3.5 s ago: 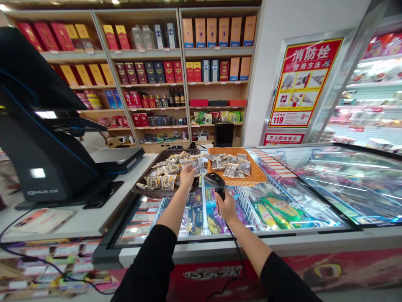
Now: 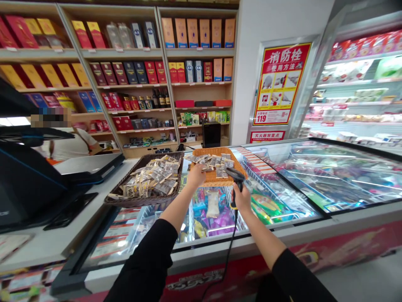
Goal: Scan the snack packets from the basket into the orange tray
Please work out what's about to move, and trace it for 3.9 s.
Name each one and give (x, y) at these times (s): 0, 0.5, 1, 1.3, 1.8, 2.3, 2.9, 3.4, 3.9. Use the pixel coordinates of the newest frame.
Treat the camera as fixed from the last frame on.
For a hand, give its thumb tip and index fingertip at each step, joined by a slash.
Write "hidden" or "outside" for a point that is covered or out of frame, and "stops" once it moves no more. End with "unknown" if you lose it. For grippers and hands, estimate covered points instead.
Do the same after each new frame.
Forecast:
black handheld barcode scanner: (237, 180) (242, 180) (228, 181) (204, 188) (202, 191) (202, 190) (242, 179) (245, 178) (221, 181)
clear snack packet: hidden (213, 164) (196, 164) (182, 167) (182, 169) (171, 165) hidden hidden hidden
left hand: (202, 174)/(208, 169) (221, 172)/(217, 171) (196, 168)/(192, 166) (183, 173)/(179, 173) (184, 174)/(180, 174) (174, 172)/(168, 165) (212, 169)/(214, 162) unknown
right hand: (234, 183)/(235, 189) (240, 182)/(240, 188) (226, 187)/(226, 192) (204, 197)/(205, 200) (201, 200)/(201, 201) (202, 200)/(202, 200) (239, 181)/(240, 189) (244, 181)/(243, 187) (219, 187)/(220, 190)

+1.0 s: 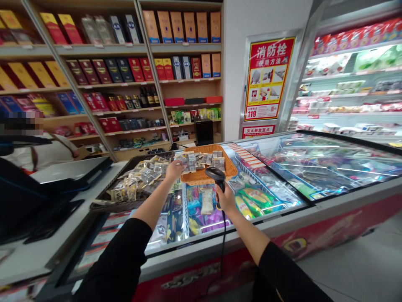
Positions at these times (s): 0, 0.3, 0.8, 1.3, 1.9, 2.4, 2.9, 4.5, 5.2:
black handheld barcode scanner: (217, 178) (194, 187) (192, 190) (192, 189) (231, 175) (234, 174) (211, 178) (202, 186) (221, 177)
clear snack packet: (186, 163) (171, 167) (172, 169) (160, 166) hidden hidden hidden hidden hidden
clear snack packet: hidden hidden hidden hidden hidden hidden (184, 165) (142, 187) (142, 187)
left hand: (186, 167)/(182, 166) (173, 173)/(169, 173) (174, 175)/(170, 175) (163, 173)/(156, 167) (202, 167)/(204, 160) unknown
right hand: (216, 184)/(217, 189) (195, 196)/(195, 199) (192, 199)/(192, 200) (192, 199)/(192, 199) (229, 177)/(230, 185) (233, 177)/(233, 183) (209, 185)/(211, 188) (199, 192)/(201, 195) (220, 179)/(220, 185)

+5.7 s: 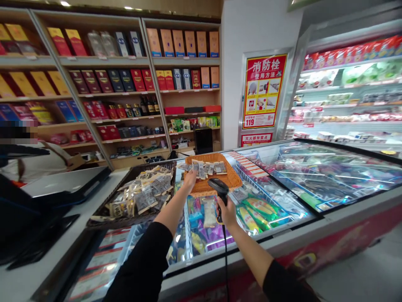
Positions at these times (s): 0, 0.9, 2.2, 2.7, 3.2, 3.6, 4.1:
black handheld barcode scanner: (220, 191) (216, 195) (239, 184) (236, 186) (213, 193) stops
clear snack packet: (211, 172) (195, 173) hidden hidden hidden hidden hidden
clear snack packet: hidden hidden (217, 169) (205, 172) (195, 177) (197, 178) (161, 182)
right hand: (218, 197)/(219, 202) (213, 203)/(214, 206) (237, 186)/(237, 192) (233, 189)/(234, 194) (210, 200)/(211, 204) stops

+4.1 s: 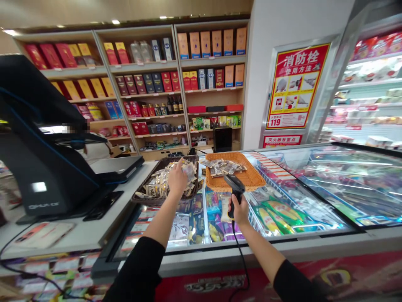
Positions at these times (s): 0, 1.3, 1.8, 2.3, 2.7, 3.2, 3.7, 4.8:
black handheld barcode scanner: (235, 189) (244, 183) (249, 181) (233, 187) (233, 190) (239, 190) (237, 190) (238, 184)
clear snack packet: hidden hidden (229, 168) (222, 169) (217, 171) (216, 169) (189, 168) hidden
left hand: (187, 171)/(184, 160) (217, 167)/(216, 163) (232, 170)/(228, 171) unknown
right hand: (233, 195)/(233, 199) (240, 186)/(242, 192) (246, 183)/(246, 188) (232, 192)/(233, 195) (232, 198)/(232, 200) (236, 197)/(237, 202) (235, 192)/(237, 199) (235, 189)/(236, 193)

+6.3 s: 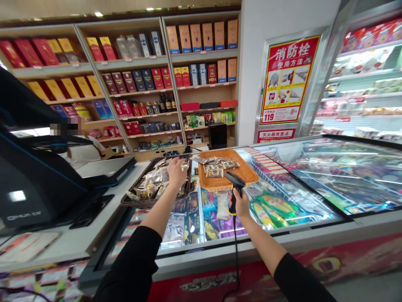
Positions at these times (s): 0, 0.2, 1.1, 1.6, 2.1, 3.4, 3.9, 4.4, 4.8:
black handheld barcode scanner: (236, 185) (238, 184) (228, 184) stops
clear snack packet: hidden (215, 170) (212, 168) (210, 170) (211, 169) (211, 169) (210, 169) (211, 168) (176, 165)
left hand: (185, 168)/(186, 161) (210, 173)/(214, 168) (208, 171)/(209, 170) (208, 173)/(210, 173) (208, 173)/(210, 173) (208, 173)/(209, 175) (208, 173)/(209, 172) (207, 172)/(209, 171) (171, 171)/(178, 166)
right hand: (234, 187)/(235, 193) (237, 186)/(237, 192) (227, 189)/(227, 195) stops

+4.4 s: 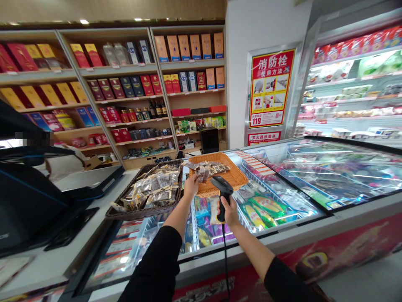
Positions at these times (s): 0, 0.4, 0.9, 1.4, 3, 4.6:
clear snack packet: (202, 174) (166, 173) hidden hidden hidden hidden
left hand: (198, 178)/(200, 177) (160, 180)/(168, 174) (194, 206)/(193, 203) (188, 211)/(194, 201) (172, 187)/(165, 178) (202, 177)/(201, 175)

